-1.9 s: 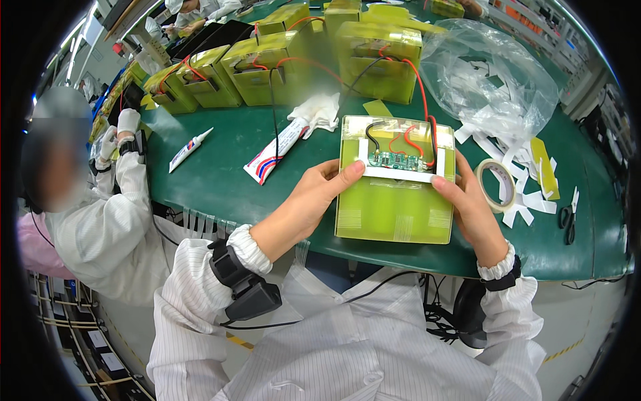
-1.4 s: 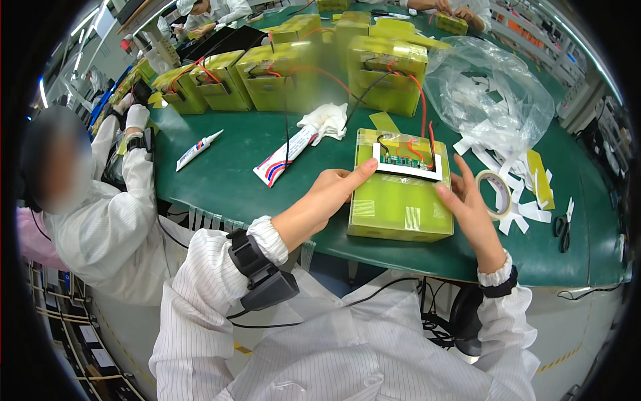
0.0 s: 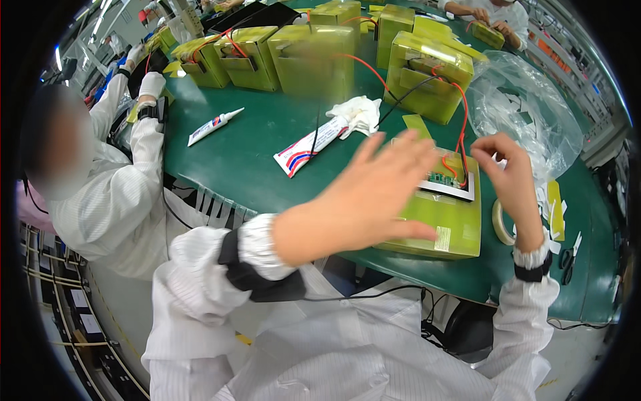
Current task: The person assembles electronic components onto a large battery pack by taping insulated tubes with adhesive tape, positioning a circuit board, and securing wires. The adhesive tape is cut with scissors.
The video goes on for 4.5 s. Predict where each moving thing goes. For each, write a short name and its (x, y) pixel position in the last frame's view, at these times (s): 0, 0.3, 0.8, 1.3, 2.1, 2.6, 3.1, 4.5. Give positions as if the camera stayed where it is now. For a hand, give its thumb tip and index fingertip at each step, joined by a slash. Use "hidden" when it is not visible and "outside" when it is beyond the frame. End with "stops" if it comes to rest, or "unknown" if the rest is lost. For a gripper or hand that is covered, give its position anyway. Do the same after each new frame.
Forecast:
black-handled scissors: (571, 259) (571, 259) (571, 259) (571, 259) (571, 259) (584, 257) (575, 263) (336, 296)
short black foam strip with white backing: hidden hidden (227, 137) (249, 131) (257, 172) (303, 168) (297, 211) (316, 258)
left hand: (428, 237)/(432, 162) (358, 283)/(359, 216) (200, 162)/(200, 152) (250, 138)/(242, 138) (247, 183)/(254, 172) (295, 178)/(308, 168) (292, 213)/(310, 210) (313, 264)/(322, 257)
right hand: (473, 154)/(474, 151) (418, 156)/(419, 151) (424, 153)/(427, 148) (421, 157)/(424, 151) (560, 256)/(561, 252) (579, 267)/(583, 270) (575, 288)/(560, 275) (351, 373)/(355, 284)

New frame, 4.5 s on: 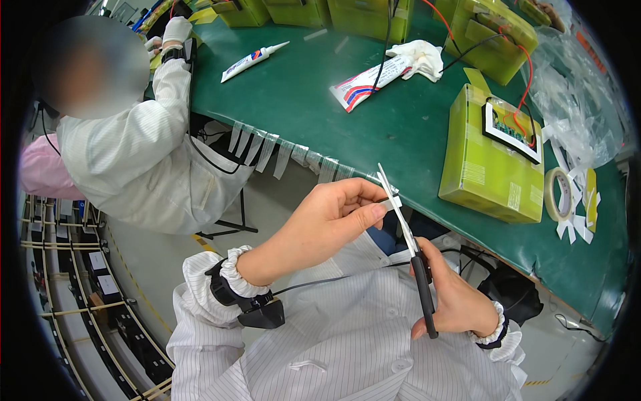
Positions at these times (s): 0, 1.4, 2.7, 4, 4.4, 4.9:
black-handled scissors: (412, 251) (414, 258) (439, 199) (426, 198) (421, 214) (421, 219)
short black foam strip with white backing: (388, 205) (400, 222) hidden (237, 54) stops
short black foam strip with white backing: (342, 45) (342, 45) (342, 45) (377, 130) (387, 162) (387, 167)
left hand: (384, 211)/(389, 205) (399, 227)/(397, 229) (226, 56)/(225, 47) (378, 144)/(375, 128) (393, 176)/(389, 162) (397, 179)/(397, 171)
right hand: (403, 341)/(415, 240) (385, 327)/(408, 249) (471, 222)/(413, 214) (402, 270)/(410, 200) (391, 284)/(415, 209) (390, 288)/(416, 212)

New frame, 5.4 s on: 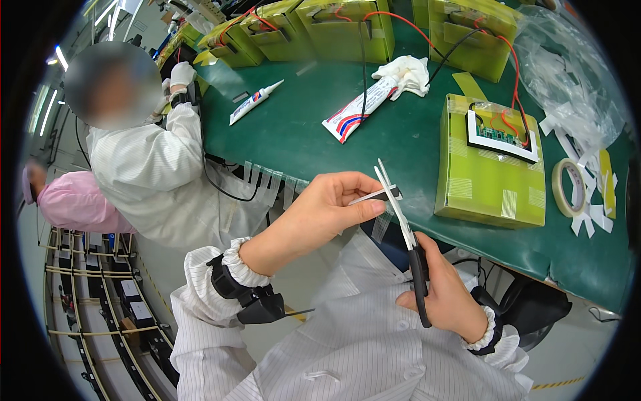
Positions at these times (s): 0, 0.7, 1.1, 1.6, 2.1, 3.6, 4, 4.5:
black-handled scissors: (410, 243) (410, 244) (421, 251) (438, 256) (622, 240) (615, 230) stops
short black foam strip with white backing: (374, 195) (376, 195) (375, 200) (337, 230) (366, 185) (426, 144) (508, 91) (501, 116)
small white backing paper strip: hidden hidden hidden hidden hidden hidden (500, 90) (496, 121)
left hand: (385, 206)/(387, 197) (387, 207)/(388, 200) (378, 209)/(386, 202) (336, 242)/(356, 231) (359, 196)/(349, 179) (408, 175)/(401, 142) (484, 93)/(480, 81) (476, 123)/(476, 112)
right hand: (388, 304)/(416, 235) (394, 288)/(415, 253) (426, 327)/(416, 236) (493, 327)/(419, 264) (612, 255)/(623, 249) (620, 194)/(621, 191) (563, 125)/(561, 112) (517, 133)/(515, 123)

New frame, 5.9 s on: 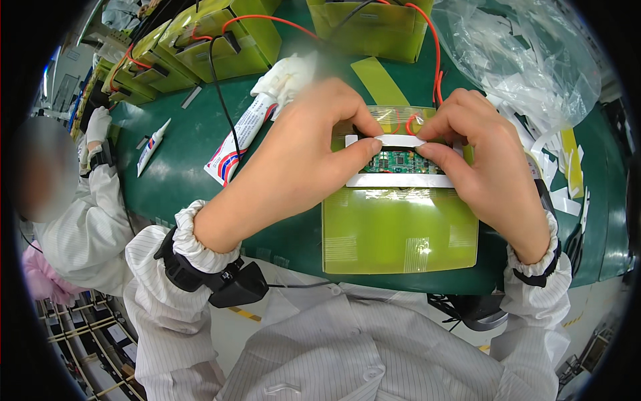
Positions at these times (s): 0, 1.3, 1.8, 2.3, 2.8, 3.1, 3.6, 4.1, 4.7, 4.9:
small white backing paper strip: (399, 140) (399, 142) hidden hidden hidden (413, 133) (430, 124) (403, 92) (529, 322) (532, 301)
small black foam offcut: hidden hidden (320, 247) (320, 247) (320, 247) (320, 247) (320, 247) (398, 284) (485, 319) hidden
left hand: (369, 147)/(369, 135) (292, 185)/(297, 164) (255, 292)/(260, 284) (244, 292)/(244, 281) (247, 304)/(246, 293) (244, 305)/(242, 295) (289, 282)/(284, 271) (313, 247)/(307, 236) (474, 328)/(491, 319) (475, 315)/(493, 316)
right hand: (436, 147)/(436, 136) (420, 132)/(422, 126) (392, 136)/(403, 125) (401, 132)/(404, 122) (395, 133)/(400, 124) (440, 124)/(444, 122) (447, 124)/(453, 120) (443, 114)/(453, 124) (529, 320)/(530, 314) (494, 318)/(500, 311)

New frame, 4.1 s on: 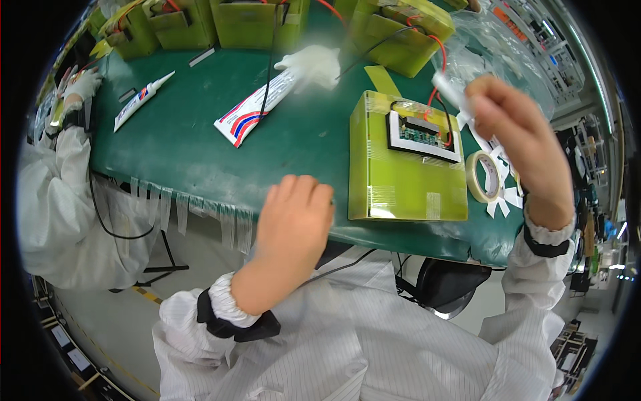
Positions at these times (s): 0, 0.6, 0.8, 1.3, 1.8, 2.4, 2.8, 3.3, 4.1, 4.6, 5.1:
U-shaped white backing paper: (424, 149) (424, 149) (424, 149) (424, 149) (424, 149) (424, 149) (424, 149) (433, 156) (421, 56) (536, 147) hidden
small white backing paper strip: (451, 90) (510, 271) (508, 256) (500, 225) hidden hidden hidden hidden hidden hidden hidden
small black foam offcut: (414, 238) (479, 267) hidden hidden hidden hidden hidden hidden hidden hidden hidden
left hand: (328, 213)/(327, 200) (473, 275)/(488, 259) (467, 270)/(486, 262) (463, 270)/(487, 254) (372, 273)/(391, 260) (419, 235)/(405, 150) (434, 237)/(422, 150) (435, 236)/(431, 156) (429, 254)/(423, 188) (413, 271)/(399, 205) (418, 262)/(409, 200)
right hand: (476, 105)/(473, 114) (510, 268)/(509, 265) (482, 270)/(485, 265) (510, 231)/(513, 221) (526, 167)/(525, 165) (516, 156)/(516, 146) (496, 163)/(494, 152) (454, 139)/(457, 134) (455, 28)/(440, 23) (540, 173)/(538, 169) (411, 87)/(415, 85)

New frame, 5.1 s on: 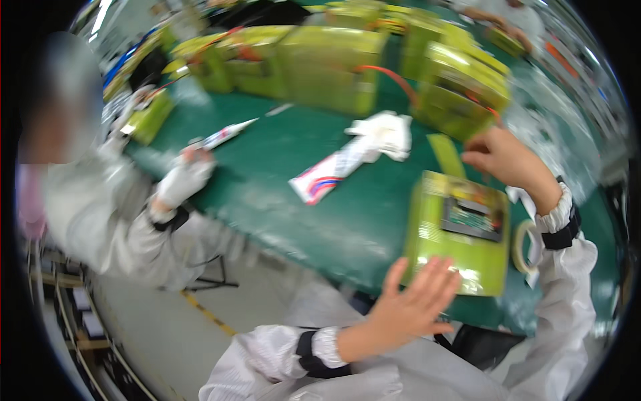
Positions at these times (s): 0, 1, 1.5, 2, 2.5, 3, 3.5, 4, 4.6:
yellow rectangular insulation sheet: (447, 155) (531, 159) (491, 306) (494, 231) (478, 216) (472, 215) (441, 210) (443, 209) (453, 202)
right hand: (473, 160)/(478, 155) (538, 167)/(534, 141) (491, 323)/(497, 284) (504, 256)/(518, 217) (489, 245)/(500, 205) (483, 243)/(496, 206) (473, 236)/(483, 208) (467, 243)/(481, 208) (483, 237)/(497, 197)

